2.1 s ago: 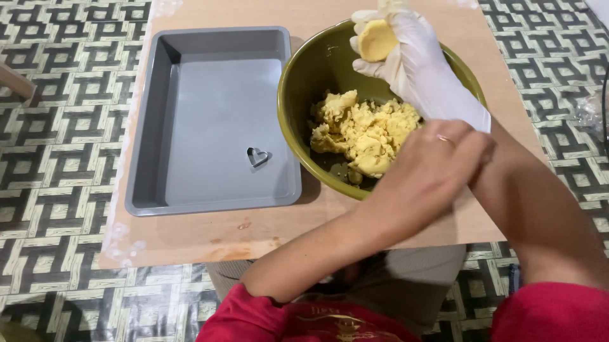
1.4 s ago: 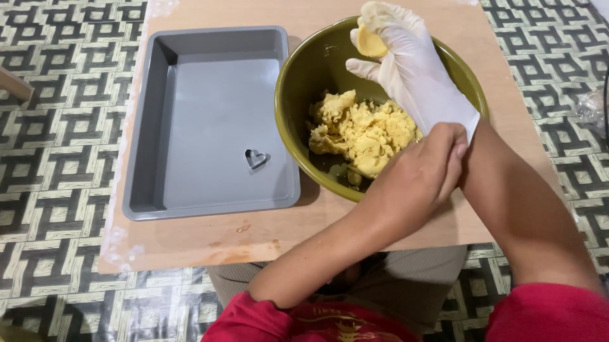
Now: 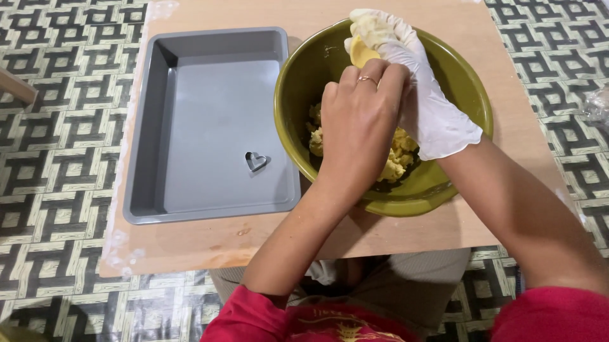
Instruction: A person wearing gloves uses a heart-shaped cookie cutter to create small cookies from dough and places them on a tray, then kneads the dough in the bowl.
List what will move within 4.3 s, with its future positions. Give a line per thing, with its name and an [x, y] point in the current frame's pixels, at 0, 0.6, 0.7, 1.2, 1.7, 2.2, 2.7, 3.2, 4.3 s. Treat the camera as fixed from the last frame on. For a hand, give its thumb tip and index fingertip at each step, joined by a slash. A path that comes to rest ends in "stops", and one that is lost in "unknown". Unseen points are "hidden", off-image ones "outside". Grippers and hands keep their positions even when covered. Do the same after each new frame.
flattened piece of yellow dough: [364, 52] [361, 52] [364, 49] [383, 35] [367, 33] [369, 30] [376, 21] [379, 21] [378, 26]
left hand: [385, 84]/[390, 89] [380, 91]/[396, 98] [386, 103]/[398, 108] [407, 107]/[420, 121] [332, 116]/[324, 93] [197, 102]/[198, 97] [196, 104]/[200, 101] [193, 103]/[191, 98] [210, 109]/[210, 102]
right hand: [377, 45]/[370, 29] [380, 27]/[373, 15] [379, 25]/[374, 13] [360, 37]/outside [383, 17]/[362, 3] [379, 16]/[360, 3] [373, 36]/[373, 1] [373, 28]/outside [382, 18]/outside

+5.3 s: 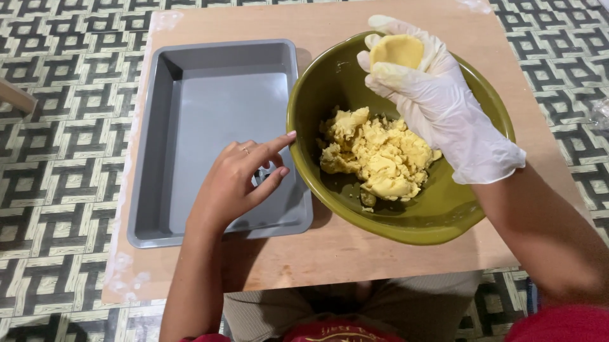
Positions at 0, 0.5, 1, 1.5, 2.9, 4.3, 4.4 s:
heart-shaped metal cookie cutter: [264, 176] [264, 176] [264, 176] [264, 176] [252, 156] stops
flattened piece of yellow dough: [397, 54] [393, 68] [395, 68] [390, 64] [376, 143] [407, 72] [406, 66]
left hand: [283, 169]/[294, 136] [282, 169]/[293, 137] [282, 170]/[293, 138] [276, 168]/[282, 132] [260, 168]/[251, 148] stops
right hand: [374, 70]/[378, 24] [384, 58]/[375, 49] [406, 37]/[382, 42] [414, 40]/[375, 40] [384, 149]/[369, 132] [413, 63]/[396, 75] [412, 51]/[398, 74]

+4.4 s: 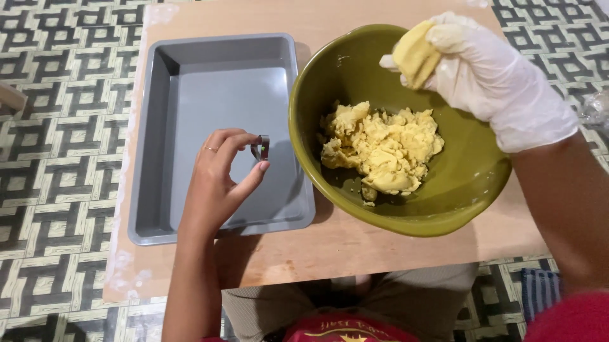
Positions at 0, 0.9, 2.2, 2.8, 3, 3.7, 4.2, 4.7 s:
flattened piece of yellow dough: [417, 53] [399, 66] [411, 53] [403, 48] [404, 46] [411, 57] [411, 52] [424, 44]
right hand: [423, 37]/[408, 61] [402, 45]/[392, 74] [399, 56]/[397, 47] [430, 23]/[394, 22] [420, 42]/[397, 31] [408, 43]/[404, 57] [437, 21]/[403, 31] [413, 41]/[410, 43]

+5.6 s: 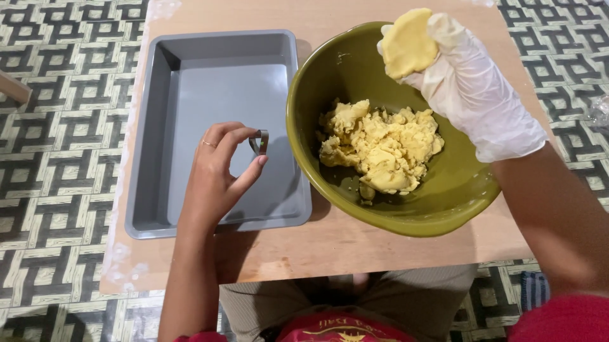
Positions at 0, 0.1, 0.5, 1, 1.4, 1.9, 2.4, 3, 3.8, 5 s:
heart-shaped metal cookie cutter: [259, 143] [253, 137] [304, 116] [379, 84] [376, 86] [377, 85] [362, 73] [292, 76] [277, 88] [280, 91]
flattened piece of yellow dough: [409, 44] [410, 44] [380, 71] [387, 76] [387, 79] [388, 80] [395, 81] [397, 71] [403, 69] [406, 49]
left hand: [261, 156]/[257, 136] [253, 151]/[250, 127] [307, 135]/[298, 100] [380, 98]/[385, 67] [375, 99]/[380, 71] [371, 100]/[379, 70] [367, 93]/[361, 55] [295, 95]/[288, 68] [280, 108]/[271, 82] [284, 110]/[275, 84]
right hand: [435, 19]/[414, 11] [463, 8]/[410, 12] [452, 18]/[360, 46] [428, 36]/[361, 45] [426, 38]/[363, 45] [426, 40]/[364, 56] [394, 67]/[378, 68] [400, 66]/[386, 50] [421, 48]/[400, 43] [405, 63]/[399, 31]

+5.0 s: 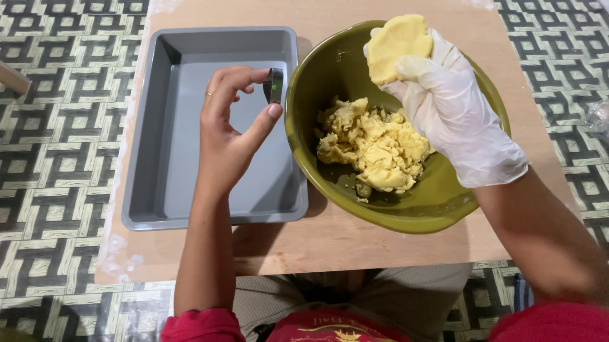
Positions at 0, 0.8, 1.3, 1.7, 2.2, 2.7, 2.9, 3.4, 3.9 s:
heart-shaped metal cookie cutter: [273, 86] [282, 86] [375, 79] [371, 79] [370, 80] [378, 76] [379, 76] [380, 78] [384, 77]
flattened piece of yellow dough: [399, 48] [400, 46] [382, 60] [384, 63] [382, 65] [382, 60] [381, 60] [381, 62] [386, 60]
left hand: [276, 105]/[268, 80] [284, 103]/[277, 77] [375, 99]/[375, 58] [379, 104]/[378, 61] [367, 100]/[372, 64] [366, 101]/[380, 64] [375, 116]/[385, 69] [382, 124]/[387, 74] [385, 124]/[394, 72]
right hand: [398, 62]/[393, 30] [471, 16]/[394, 20] [476, 14]/[355, 23] [467, 15]/[359, 24] [466, 24]/[362, 31] [475, 17]/[359, 29] [475, 20]/[364, 32] [482, 19]/[368, 27] [493, 21]/[379, 25]

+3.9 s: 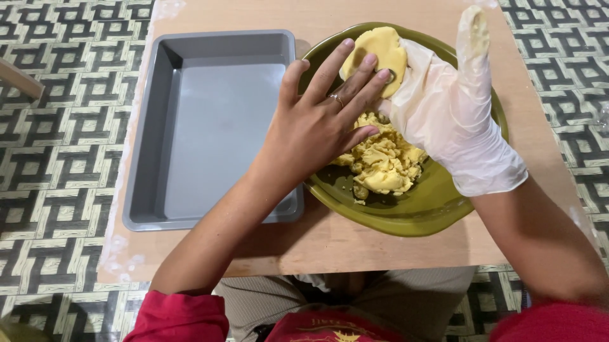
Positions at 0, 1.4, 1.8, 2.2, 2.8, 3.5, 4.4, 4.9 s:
heart-shaped metal cookie cutter: [379, 77] [385, 68] [386, 68] [368, 96] [357, 103] [356, 94] [354, 91] [344, 84]
flattened piece of yellow dough: [378, 60] [386, 54] [387, 53] [365, 79] [355, 90] [361, 76] [365, 74] [361, 89]
left hand: [381, 124]/[388, 72] [357, 70]/[330, 32] [340, 72]/[311, 21] [272, 84]/[245, 41] [267, 103]/[252, 69] [346, 105]/[349, 76] [346, 104]/[339, 75] [338, 98]/[329, 67]
right hand: [483, 18]/[372, 25] [390, 55]/[379, 37] [388, 62]/[377, 35] [362, 90]/[350, 71] [360, 90]/[343, 83] [367, 80]/[349, 63] [370, 77]/[352, 58] [366, 78]/[351, 72]

